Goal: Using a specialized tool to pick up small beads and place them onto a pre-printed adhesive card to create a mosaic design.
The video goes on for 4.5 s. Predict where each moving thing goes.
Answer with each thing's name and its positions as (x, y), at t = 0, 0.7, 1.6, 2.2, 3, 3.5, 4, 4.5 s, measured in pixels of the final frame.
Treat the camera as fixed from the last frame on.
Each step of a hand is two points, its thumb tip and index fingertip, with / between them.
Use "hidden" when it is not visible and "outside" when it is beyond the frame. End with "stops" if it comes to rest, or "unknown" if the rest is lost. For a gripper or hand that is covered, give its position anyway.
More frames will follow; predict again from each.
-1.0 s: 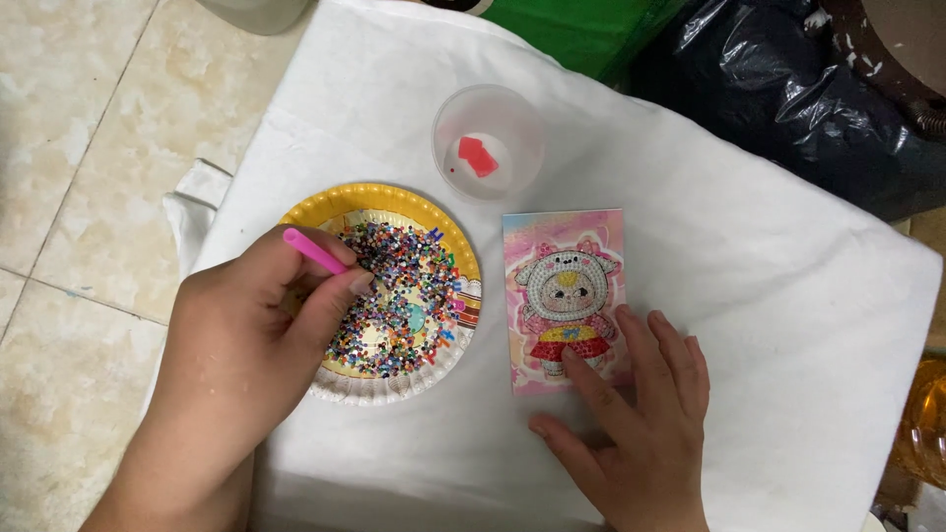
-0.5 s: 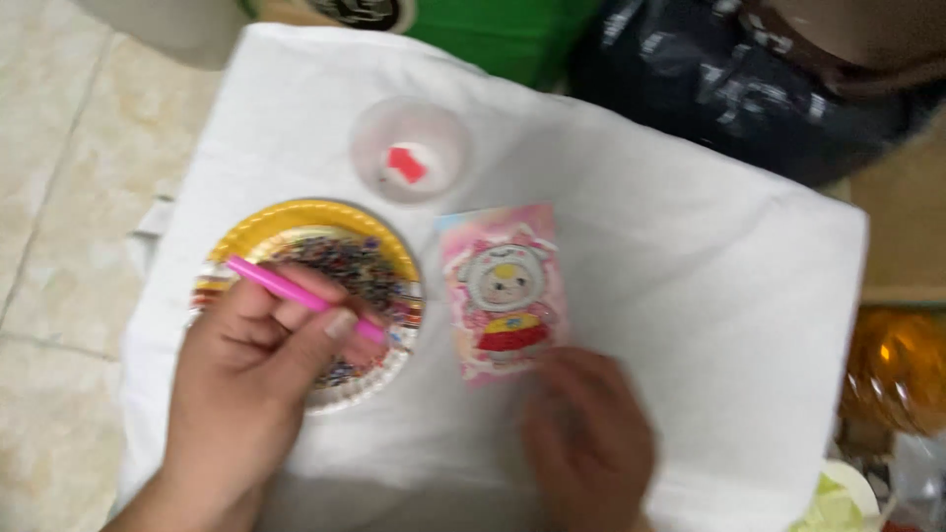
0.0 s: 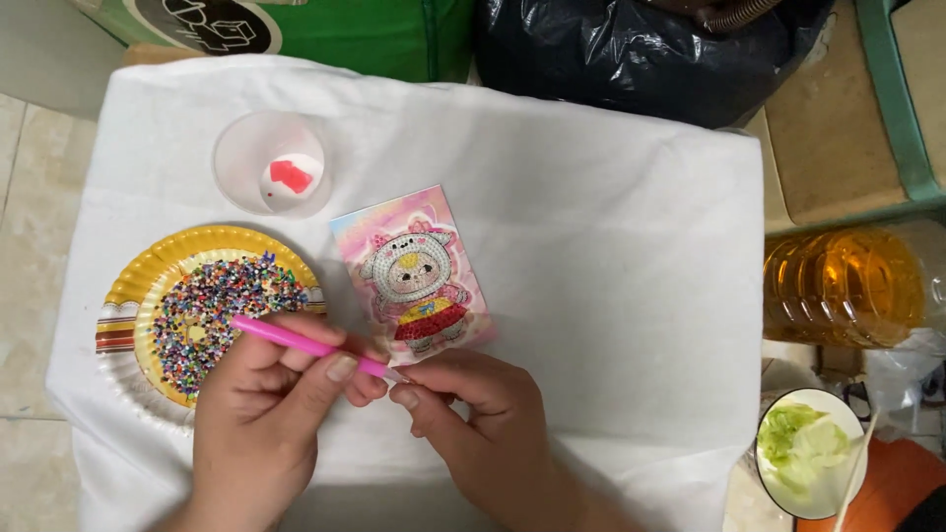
pink bead applicator pen: (315, 347) (302, 394) (401, 305) (411, 301) (414, 300) (76, 346) (122, 316) (142, 315)
left hand: (341, 361)/(337, 345) (354, 395)/(334, 381) (434, 308)/(425, 300) (439, 300)/(431, 292) (444, 299)/(437, 293) (143, 317)/(112, 319) (176, 319)/(162, 317) (185, 323)/(176, 329)
right hand: (401, 394)/(394, 386) (404, 392)/(391, 389) (486, 326)/(491, 311) (489, 324)/(493, 309) (488, 323)/(493, 311) (478, 324)/(480, 319) stops

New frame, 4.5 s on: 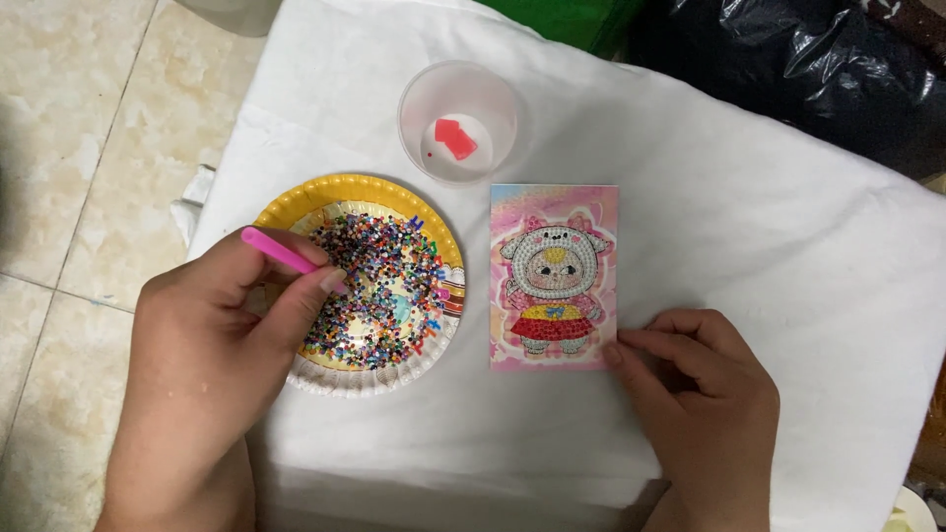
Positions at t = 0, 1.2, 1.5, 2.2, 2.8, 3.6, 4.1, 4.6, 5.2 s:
pink bead applicator pen: (293, 260) (279, 251) (279, 249) (273, 255) (560, 323) (561, 322) (560, 322) (525, 331) (73, 399)
left hand: (330, 277)/(322, 282) (319, 267)/(315, 271) (323, 267)/(313, 273) (323, 263)/(308, 250) (591, 330)/(582, 313) (593, 328)/(584, 313) (592, 326)/(580, 317) (558, 335)/(552, 323) (100, 366)/(84, 359)
right hand: (613, 348)/(619, 338) (617, 346)/(622, 333) (616, 346)/(624, 335) (612, 348)/(617, 340) (614, 359)/(630, 351) (616, 356)/(631, 348) (619, 354)/(632, 349) (610, 355)/(624, 347) (538, 402)/(566, 348)

